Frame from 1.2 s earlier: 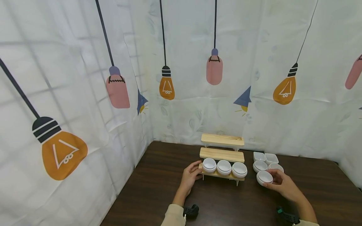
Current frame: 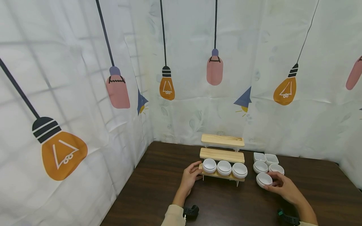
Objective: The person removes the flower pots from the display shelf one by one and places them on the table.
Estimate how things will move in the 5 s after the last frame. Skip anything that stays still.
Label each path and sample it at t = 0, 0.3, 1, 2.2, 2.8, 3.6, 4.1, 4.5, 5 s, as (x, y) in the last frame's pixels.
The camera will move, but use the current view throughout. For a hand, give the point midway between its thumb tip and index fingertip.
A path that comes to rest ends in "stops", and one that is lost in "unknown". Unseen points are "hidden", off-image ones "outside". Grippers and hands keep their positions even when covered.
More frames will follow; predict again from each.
right hand: (263, 182) (262, 182) (263, 183) (255, 167) (242, 167) (236, 169) stops

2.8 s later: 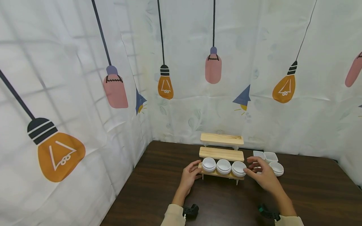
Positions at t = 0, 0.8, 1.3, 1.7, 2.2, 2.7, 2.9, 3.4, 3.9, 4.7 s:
round white flower pot: (239, 169) (239, 169) (239, 168) (239, 169) (239, 169) (241, 168) (243, 167) (251, 164) (260, 160) (271, 167)
right hand: (242, 166) (235, 168) (236, 169) (235, 169) (235, 170) (237, 168) (239, 168) (248, 164) (256, 161) (268, 169)

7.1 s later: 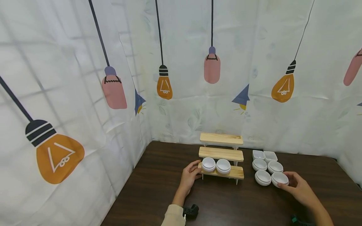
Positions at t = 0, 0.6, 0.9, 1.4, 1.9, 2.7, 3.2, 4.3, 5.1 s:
right hand: (278, 180) (278, 181) (278, 182) (278, 182) (278, 182) (281, 176) (272, 170) (231, 174) (220, 167)

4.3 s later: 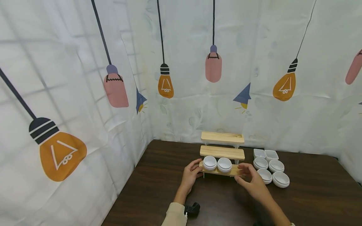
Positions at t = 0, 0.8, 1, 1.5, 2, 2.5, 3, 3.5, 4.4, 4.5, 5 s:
round white flower pot: (225, 165) (224, 165) (224, 165) (225, 165) (226, 166) (226, 166) (227, 167) (227, 168) (230, 167) (230, 168) (238, 170)
right hand: (232, 172) (221, 165) (220, 165) (221, 166) (221, 167) (221, 168) (221, 169) (221, 169) (225, 168) (226, 169) (233, 172)

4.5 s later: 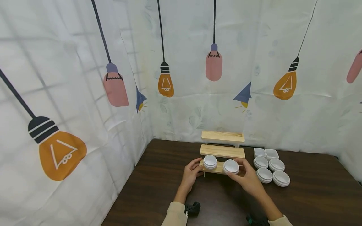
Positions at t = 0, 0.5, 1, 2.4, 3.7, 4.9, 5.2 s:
round white flower pot: (231, 167) (238, 170) (247, 173) (264, 184) (269, 188) stops
right hand: (226, 168) (234, 171) (242, 174) (259, 184) (265, 190) stops

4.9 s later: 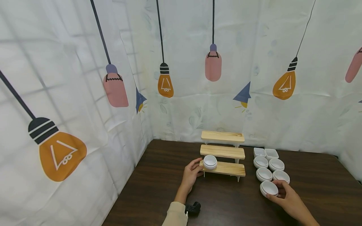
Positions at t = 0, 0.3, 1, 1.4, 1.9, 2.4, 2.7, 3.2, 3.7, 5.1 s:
right hand: (266, 191) (266, 191) (267, 191) (270, 188) (253, 176) (224, 169) (215, 167) (210, 164) (207, 163) (206, 163)

